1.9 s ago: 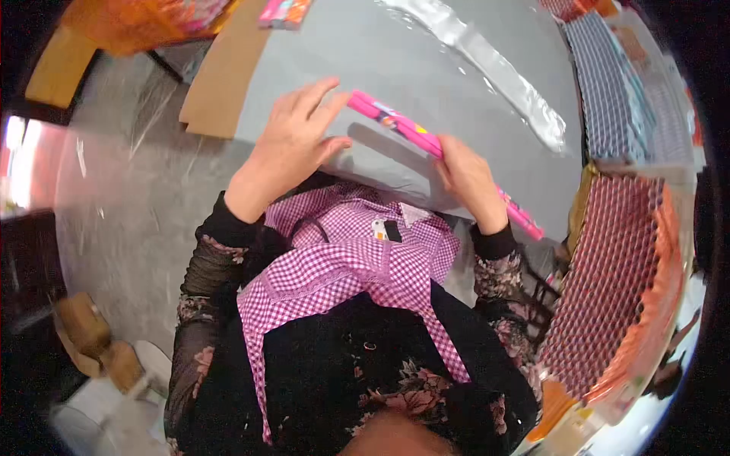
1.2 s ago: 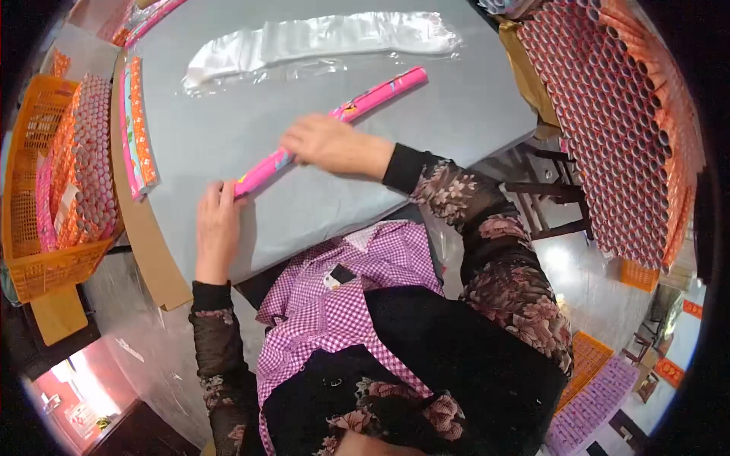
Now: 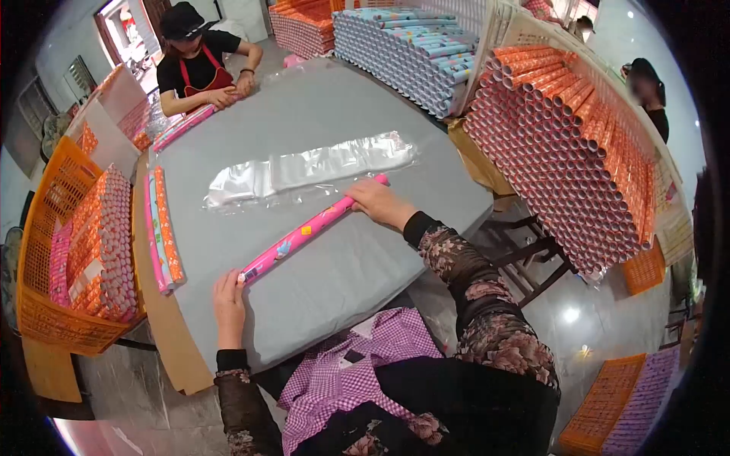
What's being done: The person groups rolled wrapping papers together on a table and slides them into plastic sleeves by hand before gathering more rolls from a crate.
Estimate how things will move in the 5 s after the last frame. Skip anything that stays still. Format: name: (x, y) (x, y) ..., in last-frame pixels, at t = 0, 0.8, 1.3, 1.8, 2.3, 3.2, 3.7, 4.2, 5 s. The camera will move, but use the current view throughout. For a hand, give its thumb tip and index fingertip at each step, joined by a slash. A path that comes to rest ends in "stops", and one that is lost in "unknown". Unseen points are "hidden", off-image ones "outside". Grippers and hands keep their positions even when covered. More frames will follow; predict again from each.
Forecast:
pink wrapping paper roll: (310, 229) (311, 229) (298, 240) hidden hidden (318, 231) (322, 245) stops
right hand: (354, 209)/(347, 195) (354, 211)/(347, 194) (402, 254)/(339, 222) (574, 238)/(535, 209) (373, 274)/(275, 228) (424, 65)/(424, 62) (428, 55)/(432, 53) (437, 61)/(439, 59) (444, 67)/(436, 63)

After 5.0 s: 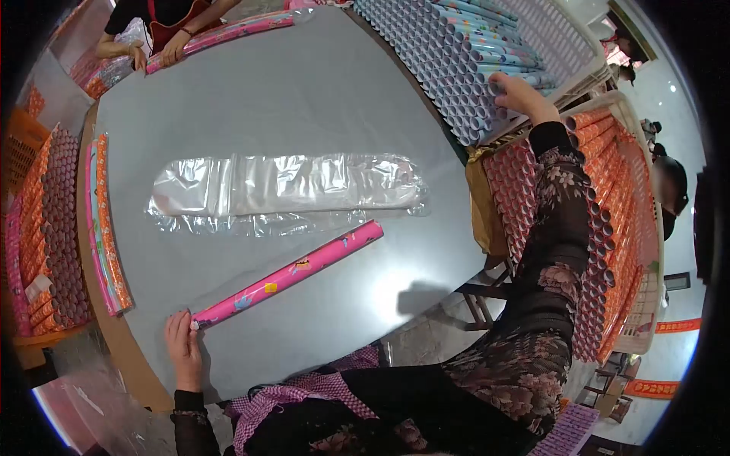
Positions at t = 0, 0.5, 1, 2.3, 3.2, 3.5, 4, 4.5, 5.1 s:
pink wrapping paper roll: (286, 276) (287, 275) (282, 273) (265, 290) (271, 295) (272, 288) (269, 291) (262, 301) (251, 308)
light blue wrapping paper roll: hidden (521, 84) (488, 101) (271, 320) (274, 308) (276, 303) (272, 304) (264, 313) (253, 315)
left hand: (193, 330)/(187, 315) (192, 330)/(188, 315) (193, 330)/(187, 315) (190, 323)/(191, 305) (211, 341)/(190, 310) (208, 335)/(191, 310) (203, 337)/(190, 312) (206, 339)/(191, 314) (139, 338)/(148, 308)
right hand: (501, 94)/(492, 83) (491, 92)/(483, 76) (431, 104)/(423, 88) (215, 351)/(200, 345) (202, 349)/(190, 345) (232, 336)/(215, 330) (299, 299)/(290, 288) (265, 320)/(240, 298) (240, 333)/(212, 308)

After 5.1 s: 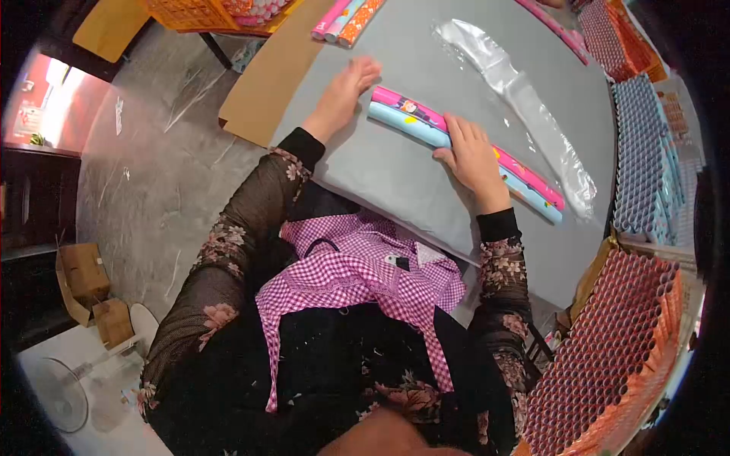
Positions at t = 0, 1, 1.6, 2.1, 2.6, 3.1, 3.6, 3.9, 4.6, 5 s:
pink wrapping paper roll: (479, 146) (492, 154) (499, 155) (492, 144) (455, 119) (444, 116) (433, 113) (432, 115) (467, 124) (490, 146)
light blue wrapping paper roll: (472, 152) (485, 164) (495, 173) (483, 155) (447, 134) (426, 138) (432, 131) (434, 133) (458, 139) (476, 156)
orange wrapping paper roll: hidden hidden hidden hidden hidden outside outside outside outside (420, 56)
left hand: (354, 57)/(371, 60) (404, 94)/(401, 97) (412, 135)/(415, 110) (412, 137)/(418, 102) (410, 132)/(414, 97) (416, 142)/(413, 111) (409, 132)/(414, 98) (410, 134)/(414, 100) (407, 133)/(413, 100) (410, 136)/(419, 104)
right hand: (436, 153)/(448, 114) (436, 152)/(448, 114) (439, 156)/(448, 119) (444, 153)/(448, 108) outside outside outside outside outside (513, 151)/(513, 127)

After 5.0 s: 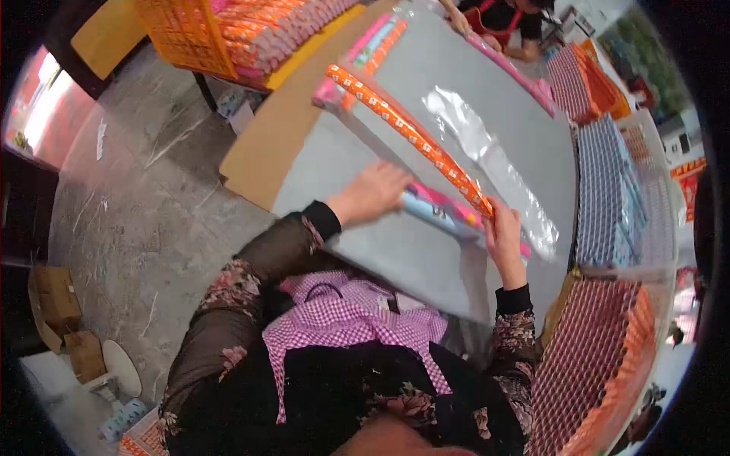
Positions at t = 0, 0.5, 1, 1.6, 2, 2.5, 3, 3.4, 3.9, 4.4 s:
light blue wrapping paper roll: (456, 225) (469, 232) (469, 235) (464, 233) stops
orange wrapping paper roll: (413, 133) (458, 243) (458, 242) (454, 249) (450, 248) (446, 244) (455, 249) stops
left hand: (400, 207)/(410, 179) (398, 198)/(400, 180) (396, 201)/(408, 176) (397, 202)/(410, 174) (401, 202)/(415, 193) (401, 201)/(413, 195) stops
right hand: (487, 218)/(489, 199) (498, 336)/(505, 320) (512, 317)/(515, 305) (516, 307)/(519, 292) (515, 303)/(516, 290) (517, 296)/(517, 289) (518, 294)/(521, 285) (517, 291)/(520, 283) (517, 289)/(519, 281) (512, 293)/(520, 283)

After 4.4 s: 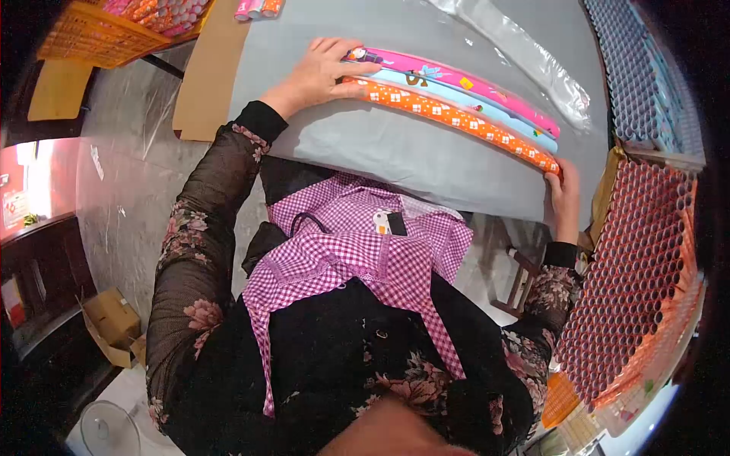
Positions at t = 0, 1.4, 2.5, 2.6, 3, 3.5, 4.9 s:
pink wrapping paper roll: (464, 81) (483, 89) (472, 83) (472, 82) (472, 83) (465, 81) (459, 78)
light blue wrapping paper roll: (459, 97) (477, 103) (467, 97) (467, 96) (467, 97) (463, 96) (457, 93)
left hand: (359, 88)/(376, 66) (371, 98)/(394, 69) (365, 96)/(388, 70) (366, 97)/(388, 69) (373, 99)/(390, 69) (371, 79)/(383, 56) (319, 47)/(305, 34)
right hand: (549, 173)/(556, 159) (543, 162)/(550, 153) (433, 115)/(436, 98) (433, 116)/(435, 99) (432, 117)/(431, 93) (380, 107)/(387, 48) (381, 107)/(390, 50)

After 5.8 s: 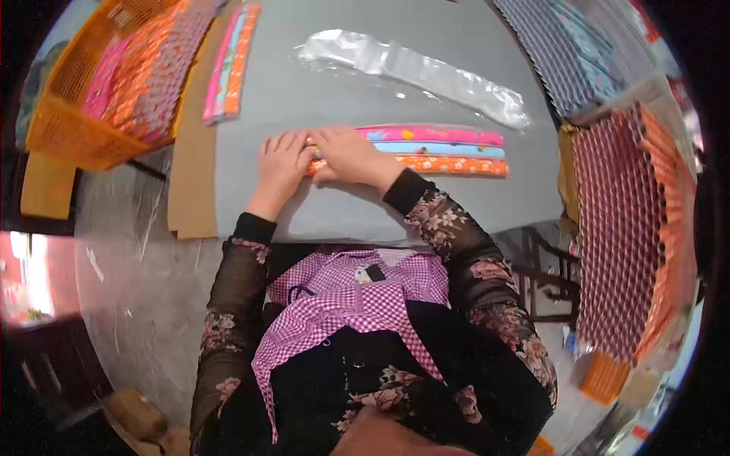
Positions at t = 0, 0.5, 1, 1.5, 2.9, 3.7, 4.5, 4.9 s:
pink wrapping paper roll: (401, 132) (442, 136) (447, 142) (447, 141) (429, 140) stops
light blue wrapping paper roll: (401, 148) (442, 151) (446, 157) (445, 155) (428, 153) stops
orange wrapping paper roll: (404, 164) (441, 164) (447, 173) (445, 170) (428, 166) stops
clear plastic sleeve: hidden hidden (430, 74) (433, 78) (264, 123) (111, 197) (77, 238) (274, 170)
left hand: (307, 151)/(305, 133) (359, 117)/(357, 101) (444, 99)/(446, 91) (426, 71)/(422, 69) (274, 144)/(259, 127) (65, 219)/(57, 211) (72, 95)/(73, 90) (313, 141)/(315, 132)
right hand: (316, 181)/(310, 138) (366, 165)/(366, 139) (356, 161)/(358, 158) (368, 156)/(369, 142) (362, 162)/(357, 132) (362, 163)/(359, 132) (362, 165)/(358, 133) (363, 164)/(357, 122)

